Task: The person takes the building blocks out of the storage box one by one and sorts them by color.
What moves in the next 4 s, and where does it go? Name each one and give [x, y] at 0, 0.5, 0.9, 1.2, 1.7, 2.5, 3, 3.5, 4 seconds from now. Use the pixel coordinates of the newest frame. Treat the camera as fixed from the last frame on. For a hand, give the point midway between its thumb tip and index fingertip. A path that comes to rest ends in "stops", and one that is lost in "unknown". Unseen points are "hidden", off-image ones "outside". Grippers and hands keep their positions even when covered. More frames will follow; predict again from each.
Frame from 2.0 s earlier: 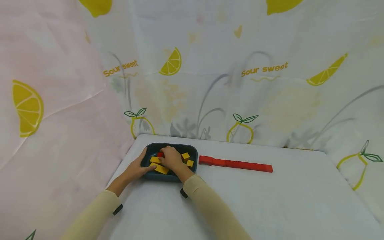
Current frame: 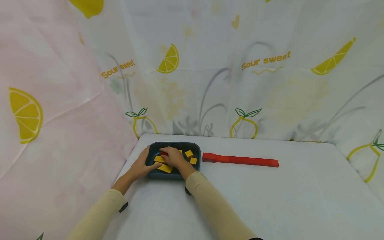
small red block: [164, 153] [165, 156] [167, 155] [168, 156] [166, 156] [164, 154] [164, 150] [170, 149] [195, 142]
right hand: [156, 153] [160, 157] [162, 155] [162, 157] [160, 158] [157, 154] [157, 151] [162, 151] [188, 144]

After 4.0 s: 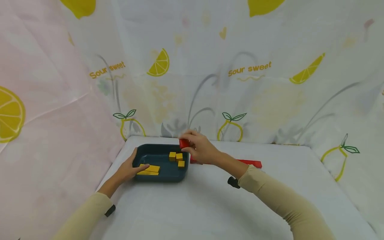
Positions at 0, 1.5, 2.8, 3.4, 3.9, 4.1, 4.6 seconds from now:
small red block: [184, 143] [257, 153] [267, 164] [266, 164] stops
right hand: [177, 145] [252, 155] [263, 166] [261, 166] stops

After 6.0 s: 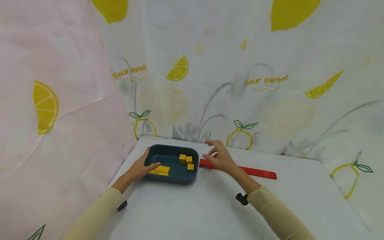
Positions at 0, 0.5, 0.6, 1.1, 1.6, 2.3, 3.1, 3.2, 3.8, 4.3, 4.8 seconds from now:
long yellow block: [161, 169] [161, 169] [161, 169] [162, 169] [162, 168] [162, 167] [160, 165] [161, 164] [161, 160] [160, 160] [171, 158]
right hand: [200, 150] [161, 165] [160, 168] [160, 171] [161, 171] [160, 170] [161, 167] [161, 166] [162, 162] [161, 162] [172, 160]

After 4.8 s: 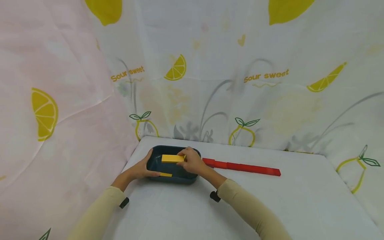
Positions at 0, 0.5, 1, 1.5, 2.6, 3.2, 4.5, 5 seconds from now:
long yellow block: [173, 159] [195, 159] [213, 173] [209, 177] stops
right hand: [173, 161] [196, 163] [214, 175] [209, 180] stops

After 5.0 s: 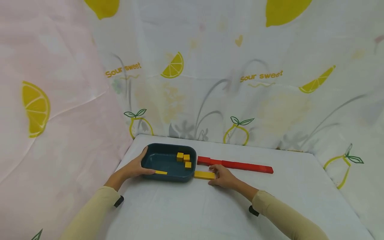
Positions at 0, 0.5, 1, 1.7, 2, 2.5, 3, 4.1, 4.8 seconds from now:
right hand: [205, 177] [208, 174] [191, 176] [167, 163] [157, 163] [154, 164] [156, 170] stops

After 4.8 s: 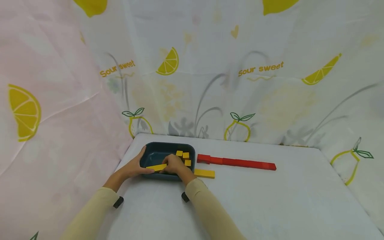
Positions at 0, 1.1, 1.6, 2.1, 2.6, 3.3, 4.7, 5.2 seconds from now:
long yellow block: [157, 168] [156, 160] [157, 157] [159, 158] [179, 158] [209, 172] [226, 176] [226, 176]
right hand: [157, 170] [156, 163] [158, 160] [161, 160] [180, 161] [210, 175] [227, 180] [226, 179]

